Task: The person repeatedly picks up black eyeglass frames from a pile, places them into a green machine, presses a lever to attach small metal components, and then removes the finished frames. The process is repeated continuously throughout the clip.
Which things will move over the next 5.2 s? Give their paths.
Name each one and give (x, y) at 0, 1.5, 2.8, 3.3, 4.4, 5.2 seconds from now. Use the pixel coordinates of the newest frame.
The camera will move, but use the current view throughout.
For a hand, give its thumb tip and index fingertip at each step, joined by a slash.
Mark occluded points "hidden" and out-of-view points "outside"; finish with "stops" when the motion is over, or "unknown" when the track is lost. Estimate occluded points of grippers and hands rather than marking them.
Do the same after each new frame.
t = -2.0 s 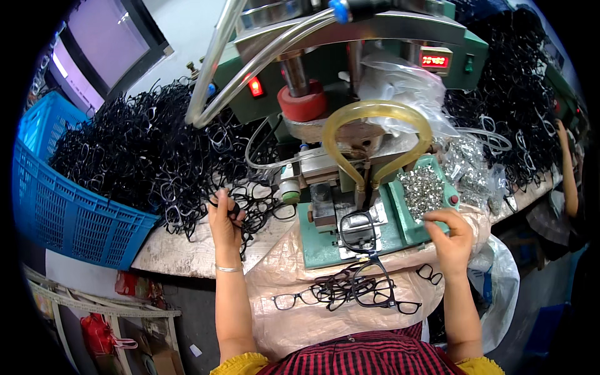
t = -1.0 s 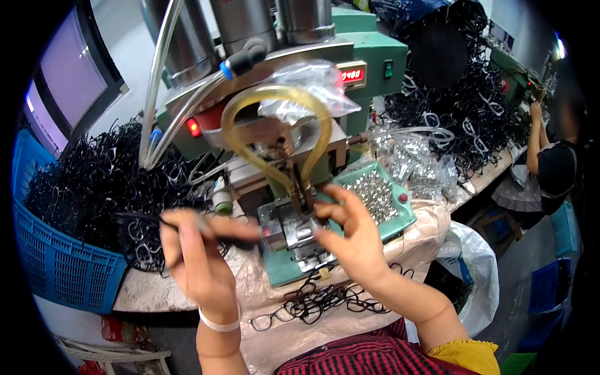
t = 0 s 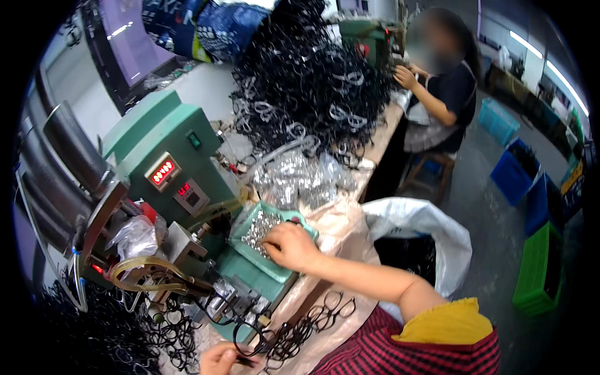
black eyeglass frame: hidden (187, 354) (275, 314) (276, 283) hidden hidden
black eyeglass frame: hidden hidden hidden hidden (136, 341) (247, 321)
left hand: (216, 337)/(231, 338) (158, 344)/(154, 339) (261, 350)/(256, 348) (196, 325)/(190, 320) (129, 327)/(134, 317) (243, 301)/(257, 299)
right hand: (271, 244)/(269, 243) (218, 283)/(214, 263) (272, 226)/(268, 222) (273, 225)/(268, 219) (217, 287)/(209, 259) (275, 228)/(276, 222)

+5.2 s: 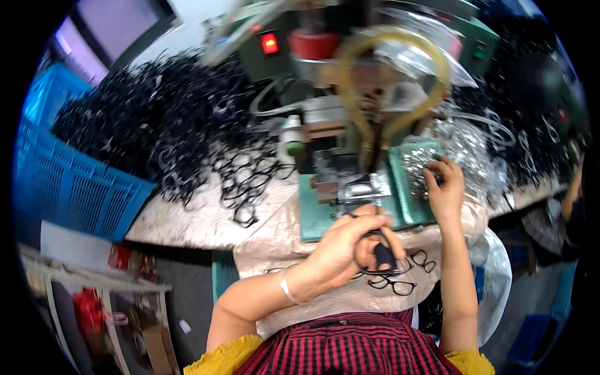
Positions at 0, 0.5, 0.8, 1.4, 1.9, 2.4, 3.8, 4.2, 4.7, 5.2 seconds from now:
black eyeglass frame: (373, 239) (365, 229) (365, 229) (365, 229) hidden hidden hidden hidden hidden hidden
black eyeglass frame: hidden hidden (230, 161) (240, 192) (259, 144) (364, 223) (366, 230) (366, 230) hidden hidden
black eyeglass frame: hidden hidden hidden hidden hidden hidden (233, 198) (259, 185) (268, 189) (363, 219)
small metal hinge: hidden hidden hidden (408, 189) (360, 175) hidden hidden hidden hidden hidden
small metal hinge: hidden hidden hidden hidden hidden hidden (436, 212) (376, 172) hidden hidden
left hand: (378, 215)/(389, 224) (271, 186)/(270, 175) (229, 155)/(236, 155) (232, 173)/(243, 180) (282, 168)/(279, 153) (359, 243)/(366, 235) (223, 184)/(225, 187) (253, 183)/(256, 180) (297, 200)/(293, 196) (360, 243)/(371, 236)
right hand: (428, 174)/(432, 170) (431, 172)/(434, 169) (419, 165)/(419, 161) (412, 195)/(416, 188) (365, 179)/(380, 152) (427, 182)/(429, 179) (440, 214)/(441, 209) (378, 176)/(389, 157) (381, 192)/(388, 161) (436, 172)/(437, 167)

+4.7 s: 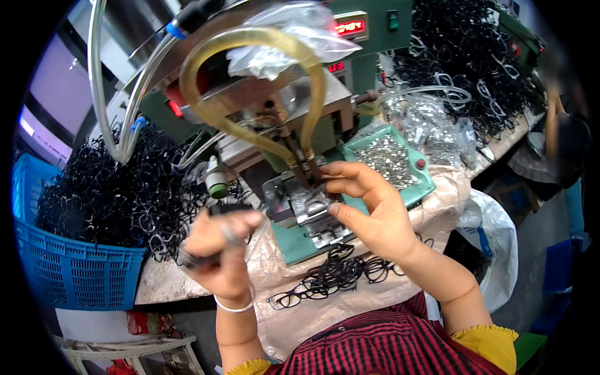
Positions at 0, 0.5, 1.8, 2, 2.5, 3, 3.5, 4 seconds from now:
black eyeglass frame: (216, 239) (324, 235) (327, 248) (327, 248) (327, 248) hidden hidden hidden
black eyeglass frame: hidden hidden hidden hidden hidden (209, 215) (211, 239) (205, 287)
small metal hinge: hidden hidden hidden hidden (349, 206) (344, 187) (316, 189) hidden
left hand: (248, 239)/(243, 238) (332, 257)/(339, 248) (460, 310)/(476, 270) (380, 335)/(395, 315) (193, 231)/(195, 231) (209, 221)/(211, 212) (217, 226)/(211, 214) (222, 271)/(239, 274)
right hand: (338, 202)/(337, 169) (398, 159)/(398, 153) (373, 128)/(373, 123) (378, 144)/(378, 138) (358, 209)/(355, 203) (349, 194)/(347, 185) (319, 191)/(327, 159) (349, 218)/(345, 179)

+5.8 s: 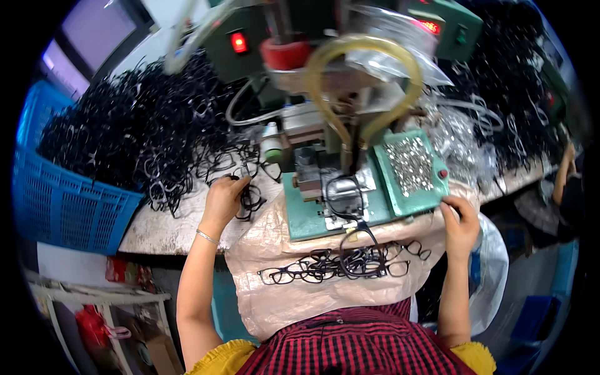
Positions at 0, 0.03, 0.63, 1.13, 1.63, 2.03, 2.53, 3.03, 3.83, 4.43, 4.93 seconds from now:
black eyeglass frame: (242, 195) (242, 195) (248, 230) (359, 276) (338, 282) (309, 292) (291, 160) (330, 212) (346, 214) (353, 225) (353, 225)
black eyeglass frame: hidden hidden hidden hidden hidden hidden hidden hidden hidden (242, 187) (224, 179)
left hand: (240, 189)/(250, 178) (242, 189)/(251, 177) (221, 217)/(239, 178) (267, 130)/(272, 116) (335, 287)/(332, 277) (326, 303)/(310, 296) (294, 129)/(282, 145) (361, 247)/(334, 246) (385, 252)/(363, 248) (237, 193)/(243, 181) (225, 180)/(220, 177)
right hand: (442, 210)/(444, 203) (442, 213)/(444, 205) (356, 168)/(370, 134) (346, 167)/(363, 132) (406, 170)/(407, 157) (388, 187)/(388, 174) (350, 173)/(366, 137) (356, 199)/(365, 146) (400, 172)/(403, 169) (400, 158)/(400, 154) (407, 173)/(406, 167)

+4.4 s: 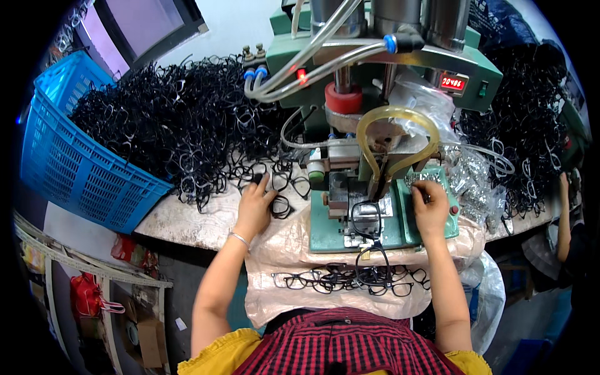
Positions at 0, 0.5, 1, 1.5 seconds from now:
black eyeglass frame: (272, 197) (254, 186) (275, 193) (271, 180)
left hand: (266, 202)/(274, 192) (255, 187)/(251, 185) (268, 177)/(275, 184) (280, 160)/(287, 147)
right hand: (418, 190)/(418, 186) (423, 204)/(423, 198) (399, 192)/(400, 185) (377, 197)/(390, 171)

